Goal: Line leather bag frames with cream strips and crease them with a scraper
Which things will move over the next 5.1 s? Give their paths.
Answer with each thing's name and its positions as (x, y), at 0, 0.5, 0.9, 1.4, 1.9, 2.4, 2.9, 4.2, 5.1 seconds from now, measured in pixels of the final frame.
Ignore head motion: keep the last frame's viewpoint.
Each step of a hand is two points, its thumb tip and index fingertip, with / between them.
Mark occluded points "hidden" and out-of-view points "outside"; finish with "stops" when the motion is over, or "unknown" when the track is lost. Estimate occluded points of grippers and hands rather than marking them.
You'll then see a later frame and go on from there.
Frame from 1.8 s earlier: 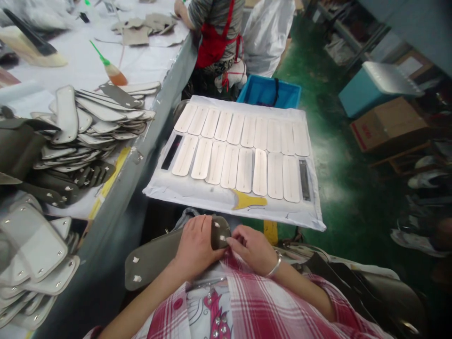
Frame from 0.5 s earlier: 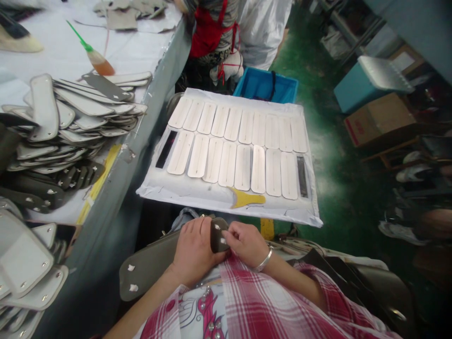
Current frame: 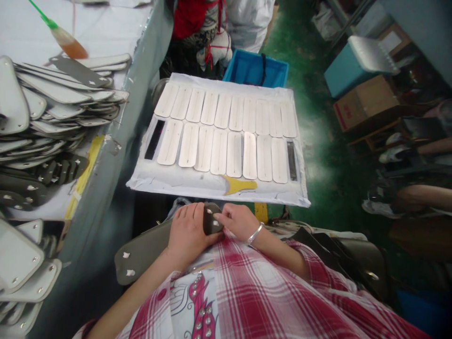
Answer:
olive leather bag with studded base: (166, 243) (166, 244) (166, 244) (165, 245) (165, 247) (166, 245) (166, 242) (157, 246) (154, 247)
left hand: (219, 231)/(205, 208) (216, 231)/(205, 207) (213, 237)/(202, 206) (207, 236)/(199, 212) (210, 235)/(200, 212) (207, 240)/(211, 222) (208, 242)/(215, 229) (137, 279)/(122, 248) (111, 274)/(114, 249)
right hand: (217, 215)/(227, 222) (217, 217)/(228, 221) (216, 220)/(227, 226) (218, 220)/(227, 236) (215, 228)/(224, 238) (218, 224)/(228, 236) (216, 212)/(210, 203) (140, 283)/(129, 240) (130, 280)/(132, 240)

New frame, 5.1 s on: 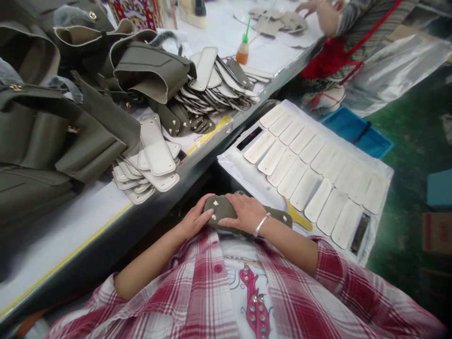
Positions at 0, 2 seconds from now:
olive leather bag with studded base: (245, 215) (256, 215)
left hand: (212, 210)/(214, 196) (249, 210)/(257, 199)
right hand: (219, 223)/(225, 198) (278, 207)/(274, 196)

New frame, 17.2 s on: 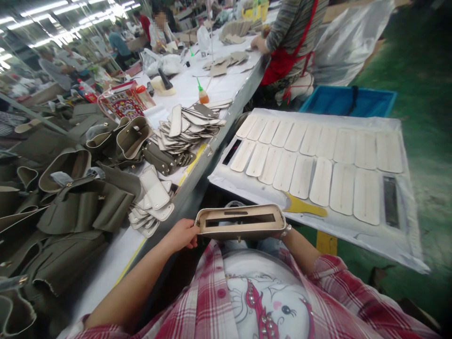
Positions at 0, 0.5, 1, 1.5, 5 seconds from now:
cream strip with attached olive leather pocket: (366, 196) (366, 196) (366, 196) (366, 196) (334, 159)
left hand: (201, 229)/(197, 237) (201, 224)/(195, 239) (204, 225)/(200, 235) (200, 221)/(199, 233) (275, 222)/(269, 180)

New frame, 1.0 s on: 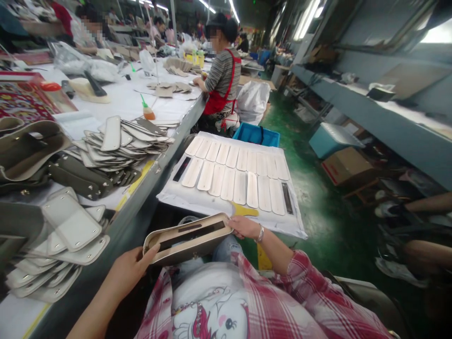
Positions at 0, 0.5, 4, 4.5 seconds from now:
cream strip with attached olive leather pocket: (277, 196) (277, 196) (254, 171) (188, 205)
left hand: (154, 249)/(150, 264) (148, 247)/(147, 262) (224, 225)/(217, 190) (168, 212)/(170, 203)
right hand: (223, 220)/(233, 230) (227, 220)/(224, 224) (256, 168)/(248, 174) (212, 208)/(205, 174)

